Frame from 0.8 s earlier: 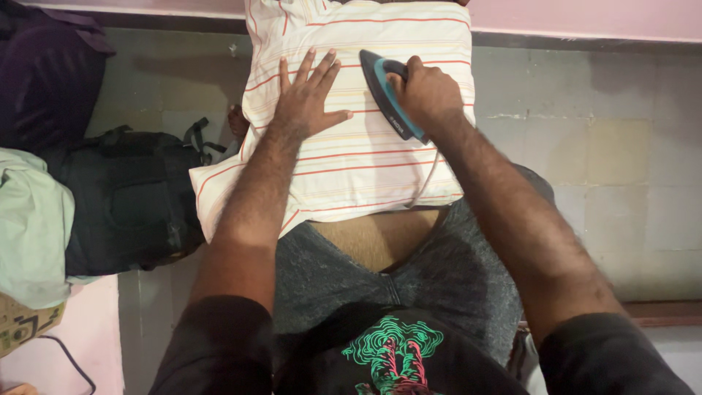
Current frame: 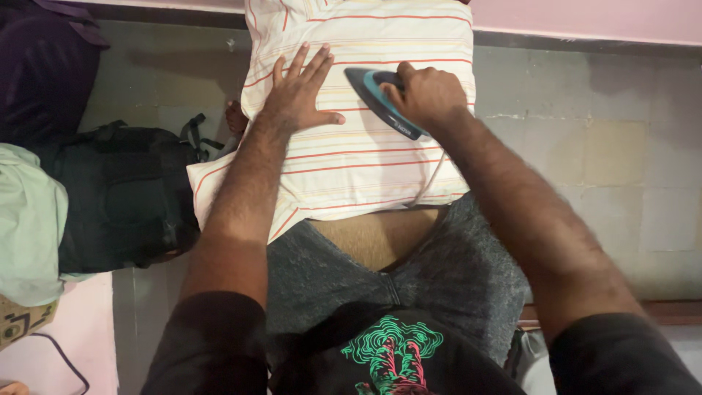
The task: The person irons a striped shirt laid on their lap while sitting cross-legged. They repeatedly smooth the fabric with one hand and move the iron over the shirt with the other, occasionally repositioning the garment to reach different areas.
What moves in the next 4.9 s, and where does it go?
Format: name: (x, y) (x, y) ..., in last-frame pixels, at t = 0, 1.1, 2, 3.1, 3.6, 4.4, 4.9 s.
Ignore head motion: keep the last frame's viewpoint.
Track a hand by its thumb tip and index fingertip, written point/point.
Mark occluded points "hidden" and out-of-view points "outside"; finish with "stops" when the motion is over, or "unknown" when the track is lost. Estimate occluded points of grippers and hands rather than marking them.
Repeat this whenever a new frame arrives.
teal and black clothes iron: (386, 101) (358, 98) (353, 107) (375, 110) (383, 100) (387, 87) (412, 90)
left hand: (342, 127)/(328, 58) (333, 127)/(314, 54) (331, 126)/(311, 51) (332, 128)/(315, 56) (356, 127)/(338, 60) (374, 95)/(338, 49) (329, 93)/(299, 59)
right hand: (383, 85)/(406, 79) (355, 86)/(377, 75) (349, 102)/(366, 85) (371, 98)/(391, 89) (382, 85)/(405, 80) (386, 66)/(410, 70) (416, 66)/(440, 72)

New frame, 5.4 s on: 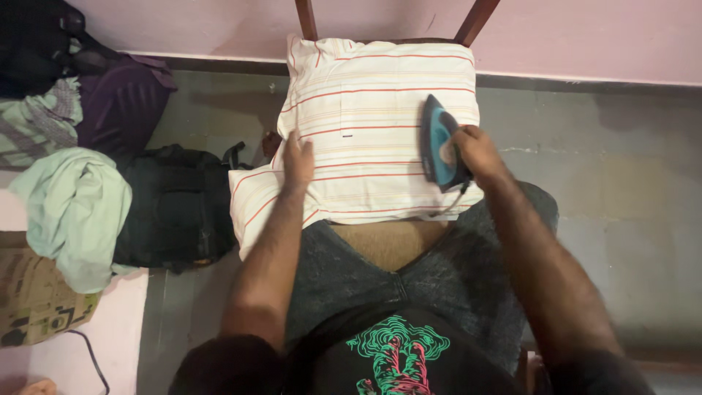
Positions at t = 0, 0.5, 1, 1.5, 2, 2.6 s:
teal and black clothes iron: (441, 144) (353, 164) (453, 152) (479, 136) (427, 101) (474, 107)
left hand: (312, 140)/(298, 129) (324, 147)/(316, 134) (341, 155)/(323, 137) (347, 159)/(324, 139) (351, 143)/(328, 120) (360, 129)/(336, 97)
right hand: (450, 136)/(446, 136) (353, 156)/(362, 153) (468, 135)/(474, 139) (493, 117)/(492, 128) (435, 80)/(443, 87) (490, 85)/(487, 96)

